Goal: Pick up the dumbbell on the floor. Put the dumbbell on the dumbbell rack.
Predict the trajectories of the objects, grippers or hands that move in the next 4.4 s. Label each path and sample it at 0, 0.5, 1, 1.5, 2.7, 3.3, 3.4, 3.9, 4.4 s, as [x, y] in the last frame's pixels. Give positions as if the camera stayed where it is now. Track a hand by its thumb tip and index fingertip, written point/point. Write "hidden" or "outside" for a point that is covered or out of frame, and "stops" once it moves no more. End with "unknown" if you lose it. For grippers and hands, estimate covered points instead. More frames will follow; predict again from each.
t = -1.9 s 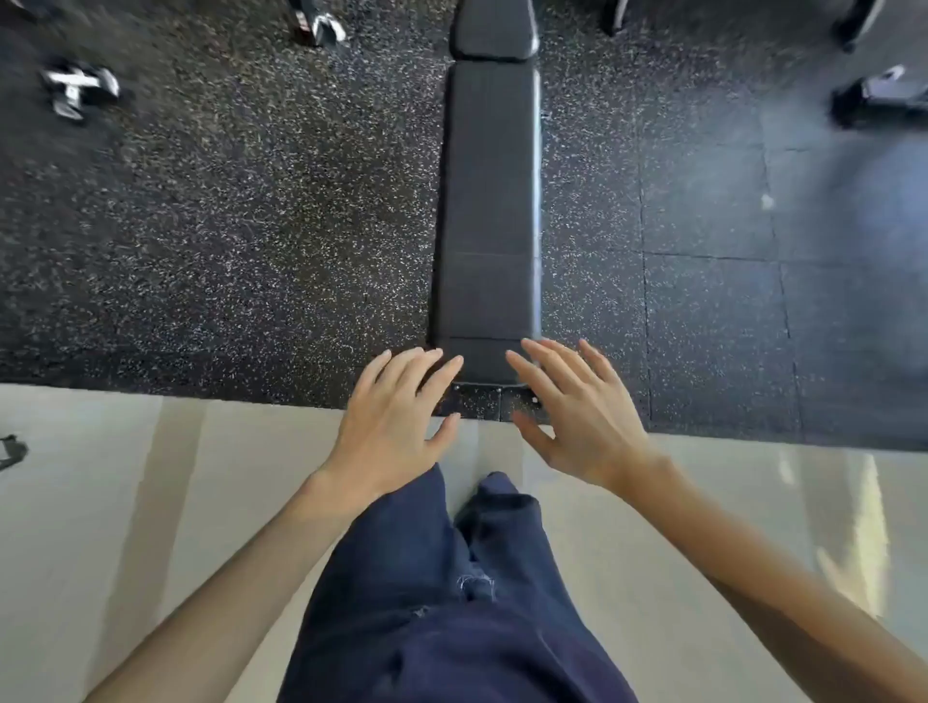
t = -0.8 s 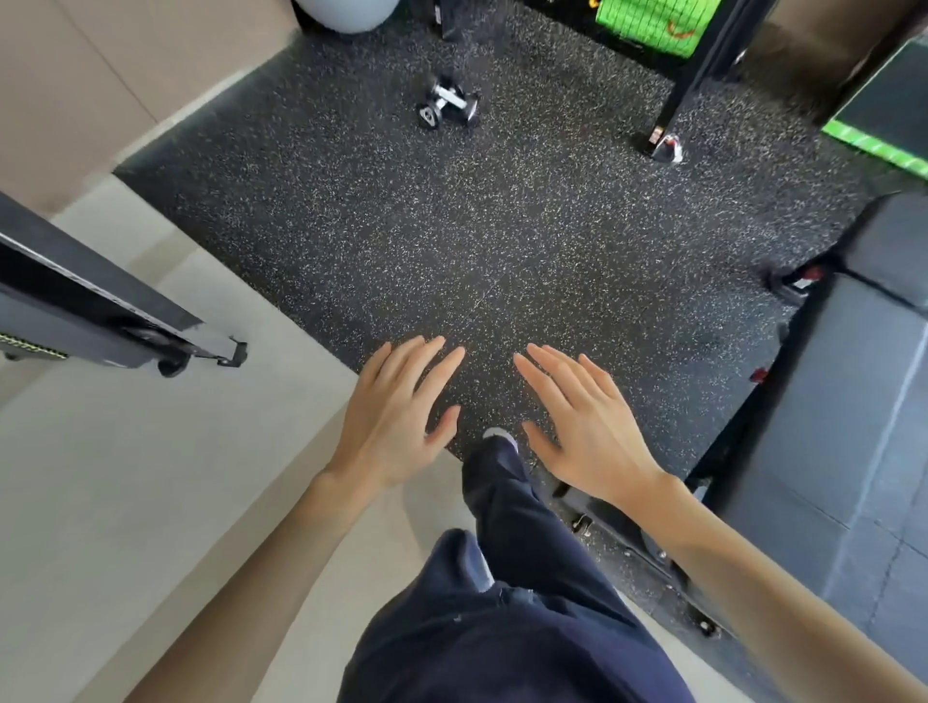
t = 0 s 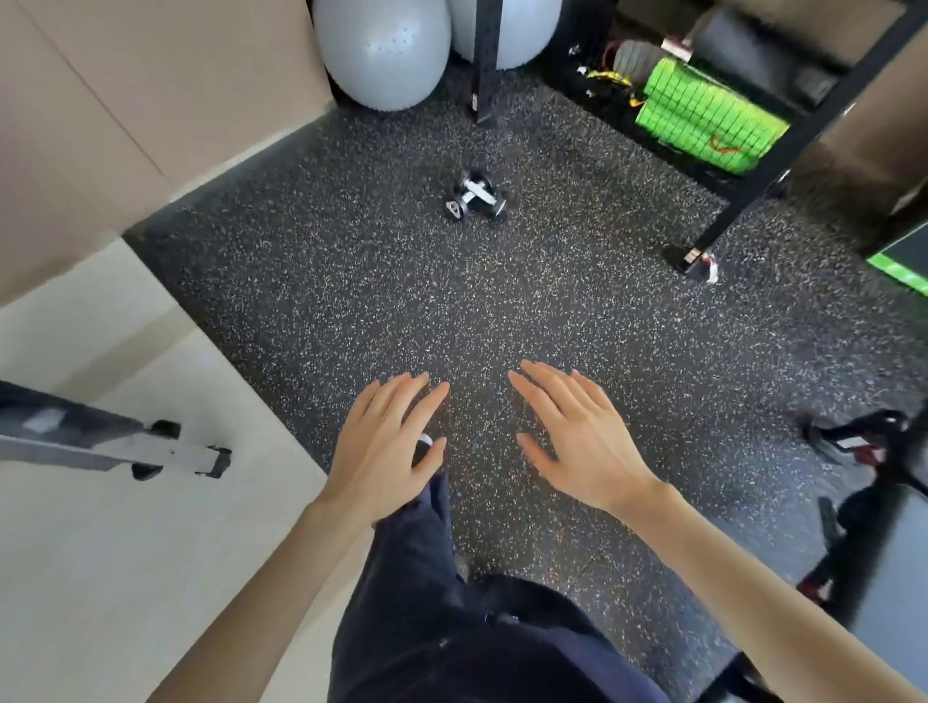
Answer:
larger black dumbbell with chrome handle: [481, 193] [481, 193] [481, 193] [481, 193] [481, 193] [482, 194] [482, 193] [485, 176] [520, 72]
left hand: [440, 435]/[438, 390] [364, 196]/[372, 168] [390, 95]/[395, 82] [418, 9]/[418, 7] [453, 130]/[453, 128] [463, 181]/[462, 172] [461, 181]/[460, 172] [450, 163]/[445, 155] [461, 28]/[457, 29]
right hand: [523, 434]/[517, 375] [442, 205]/[447, 154] [449, 95]/[455, 60] [473, 0]/outside [477, 133]/[480, 126] [472, 188]/[478, 189] [470, 187]/[477, 190] [472, 169]/[475, 171] [503, 53]/[512, 69]

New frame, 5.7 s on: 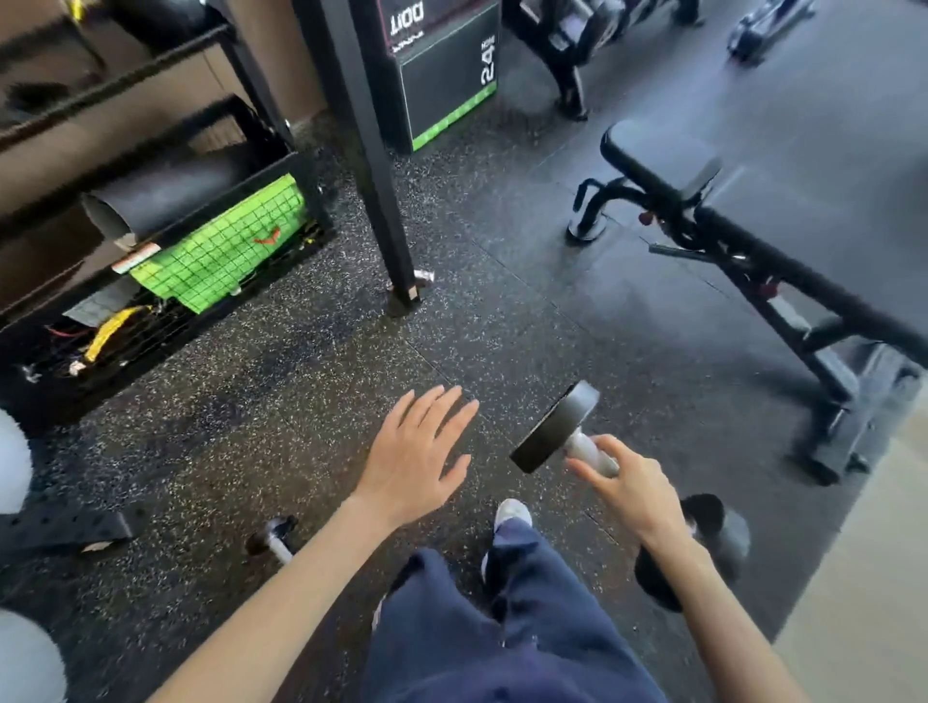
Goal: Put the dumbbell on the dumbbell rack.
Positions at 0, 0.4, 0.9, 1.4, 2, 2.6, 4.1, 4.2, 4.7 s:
larger black dumbbell with chrome handle: [624, 487] [676, 444] [652, 261] [629, 177] [658, 39] outside outside outside outside
left hand: [463, 455]/[465, 406] [522, 388]/[522, 353] [537, 219]/[538, 196] [533, 154]/[531, 142] [562, 41]/[556, 35] outside outside outside outside
right hand: [567, 461]/[584, 451] [622, 414]/[634, 410] [605, 239]/[618, 242] [588, 159]/[600, 169] [623, 24]/[630, 38] outside outside outside outside

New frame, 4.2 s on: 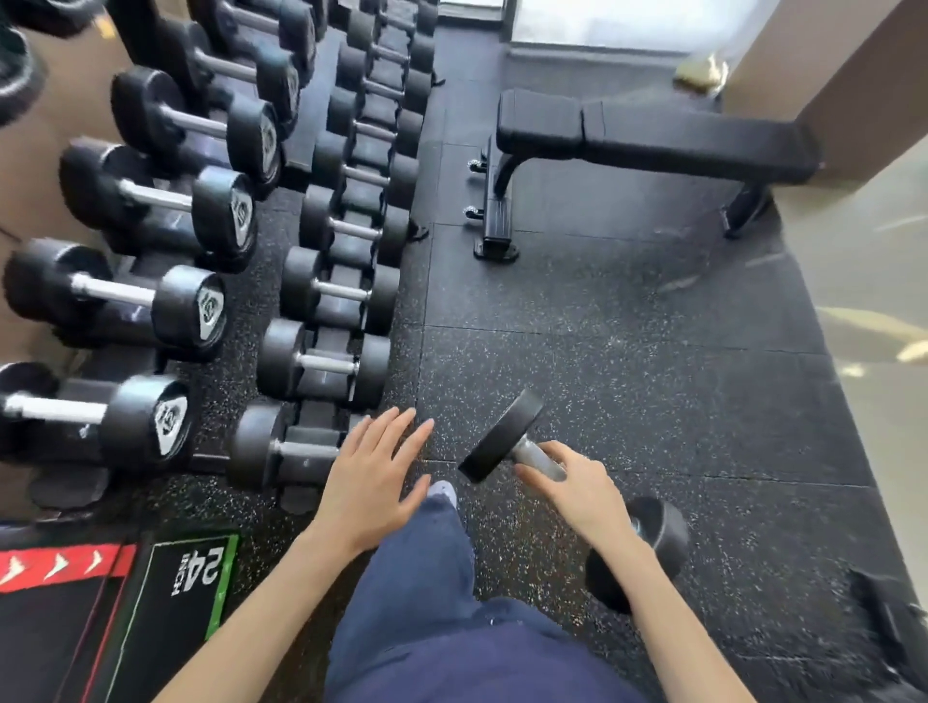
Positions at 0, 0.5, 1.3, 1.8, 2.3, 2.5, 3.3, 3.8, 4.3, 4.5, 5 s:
larger black dumbbell with chrome handle: [570, 493] [562, 316] [563, 121] [519, 29] outside outside outside outside outside outside outside
left hand: [425, 477]/[423, 428] [429, 310]/[428, 283] [459, 122]/[452, 112] [430, 21]/[426, 16] outside outside outside outside outside outside outside
right hand: [516, 462]/[530, 454] [516, 297]/[527, 301] [527, 108]/[535, 122] [488, 18]/[496, 34] outside outside outside outside outside outside outside

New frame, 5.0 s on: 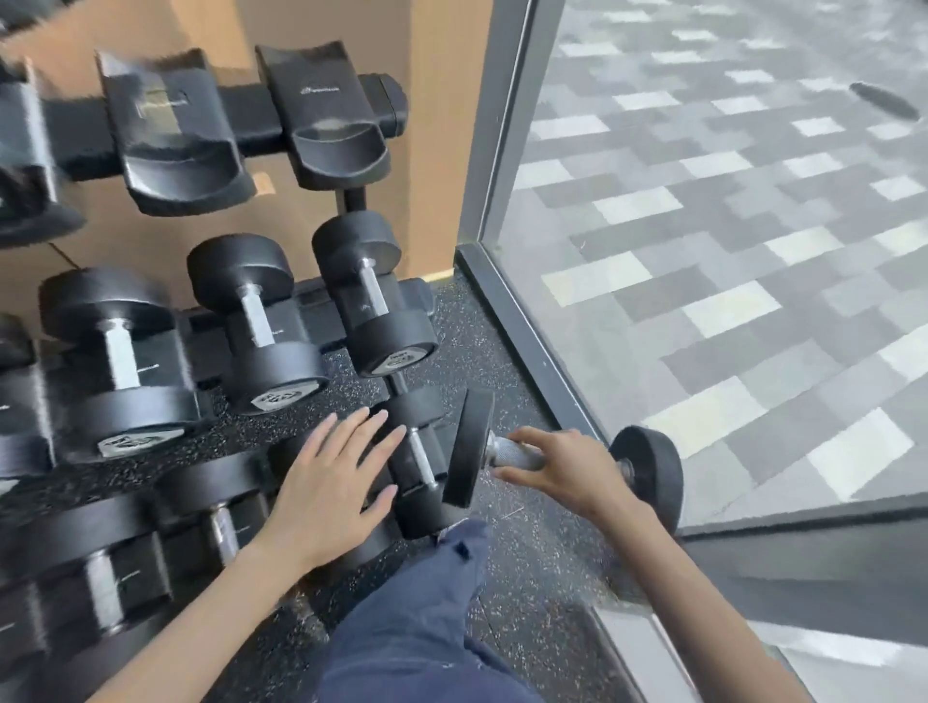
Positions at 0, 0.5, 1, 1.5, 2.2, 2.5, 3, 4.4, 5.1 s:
larger black dumbbell with chrome handle: [560, 465] [562, 290] [523, 178] [483, 109] [363, 44] [355, 35] [330, 27] [354, 58] hidden
left hand: [388, 488]/[389, 437] [419, 349]/[396, 320] [448, 274]/[408, 259] [460, 229]/[419, 229] [348, 162]/[309, 164] [363, 156]/[325, 158] [361, 154]/[325, 161] [475, 255]/[452, 283] [568, 417]/[545, 463]
right hand: [490, 474]/[505, 438] [507, 321]/[505, 295] [491, 225]/[477, 213] [456, 163]/[430, 157] [355, 105]/[344, 98] [360, 103]/[330, 100] [337, 92]/[314, 102] [429, 238]/[397, 239] [519, 393]/[494, 422]

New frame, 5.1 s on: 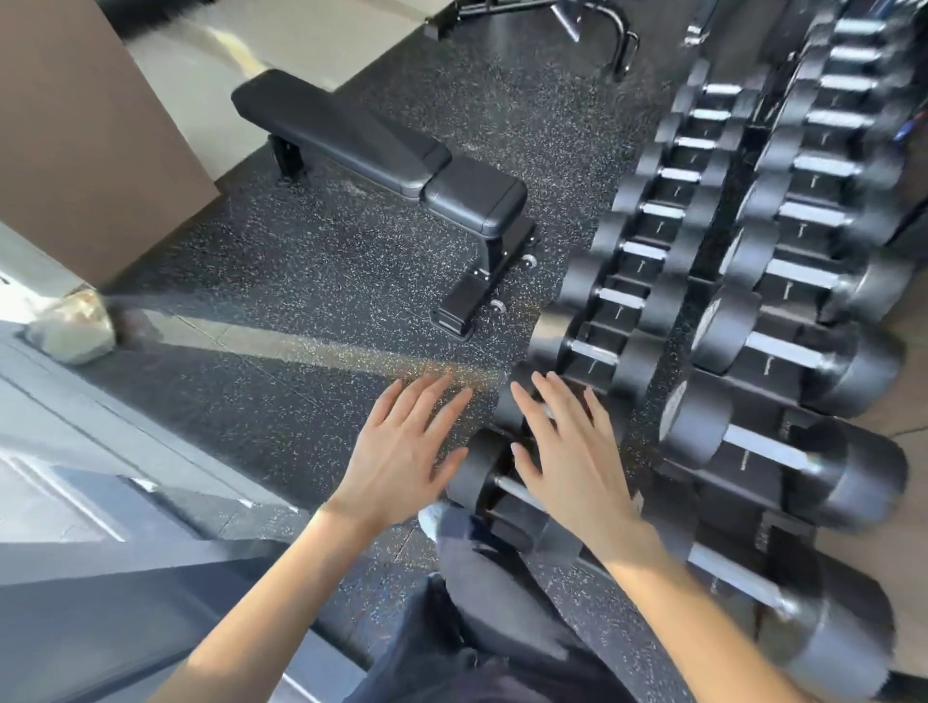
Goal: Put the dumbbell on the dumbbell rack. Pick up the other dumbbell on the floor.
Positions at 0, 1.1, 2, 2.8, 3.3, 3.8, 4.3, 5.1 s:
left hand: [462, 447]/[458, 394] [444, 198]/[454, 186] [477, 107]/[487, 104] [596, 42]/[599, 38] outside outside outside outside
right hand: [519, 446]/[524, 388] [484, 230]/[496, 197] [516, 148]/[530, 119] [641, 42]/[652, 11] [668, 4]/outside outside outside outside

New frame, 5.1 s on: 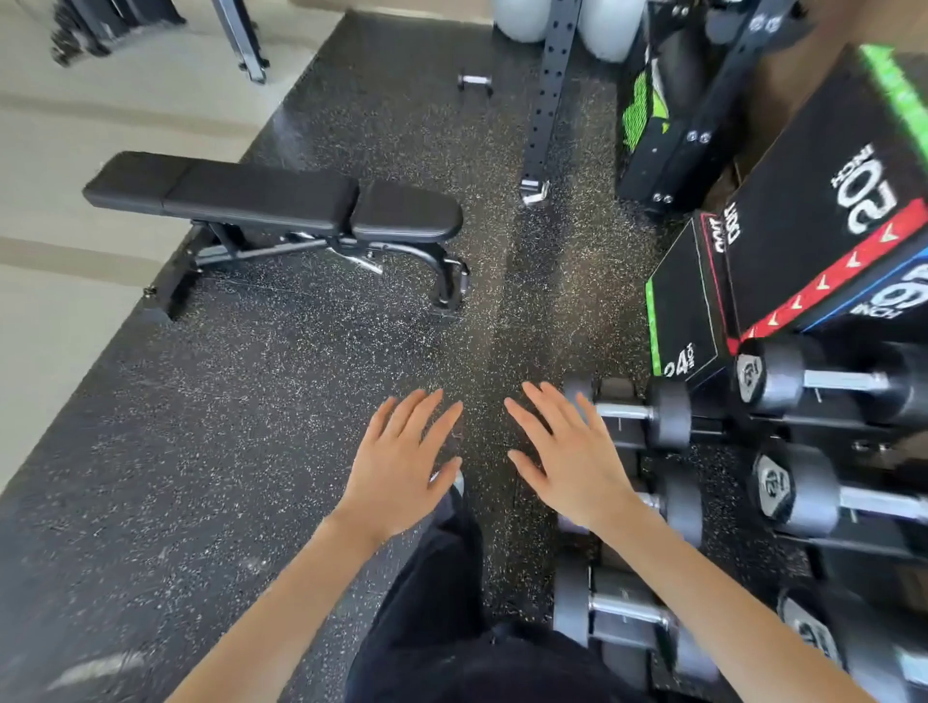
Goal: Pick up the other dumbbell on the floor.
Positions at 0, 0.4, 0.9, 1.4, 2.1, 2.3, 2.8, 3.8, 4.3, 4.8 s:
left hand: [456, 456]/[450, 412] [455, 243]/[452, 215] [467, 193]/[464, 176] [504, 77]/[501, 67] [511, 8]/[508, 3] outside outside outside outside outside
right hand: [514, 449]/[517, 407] [505, 239]/[510, 215] [517, 194]/[520, 178] [545, 69]/[543, 62] [541, 8]/[540, 9] outside outside outside outside outside

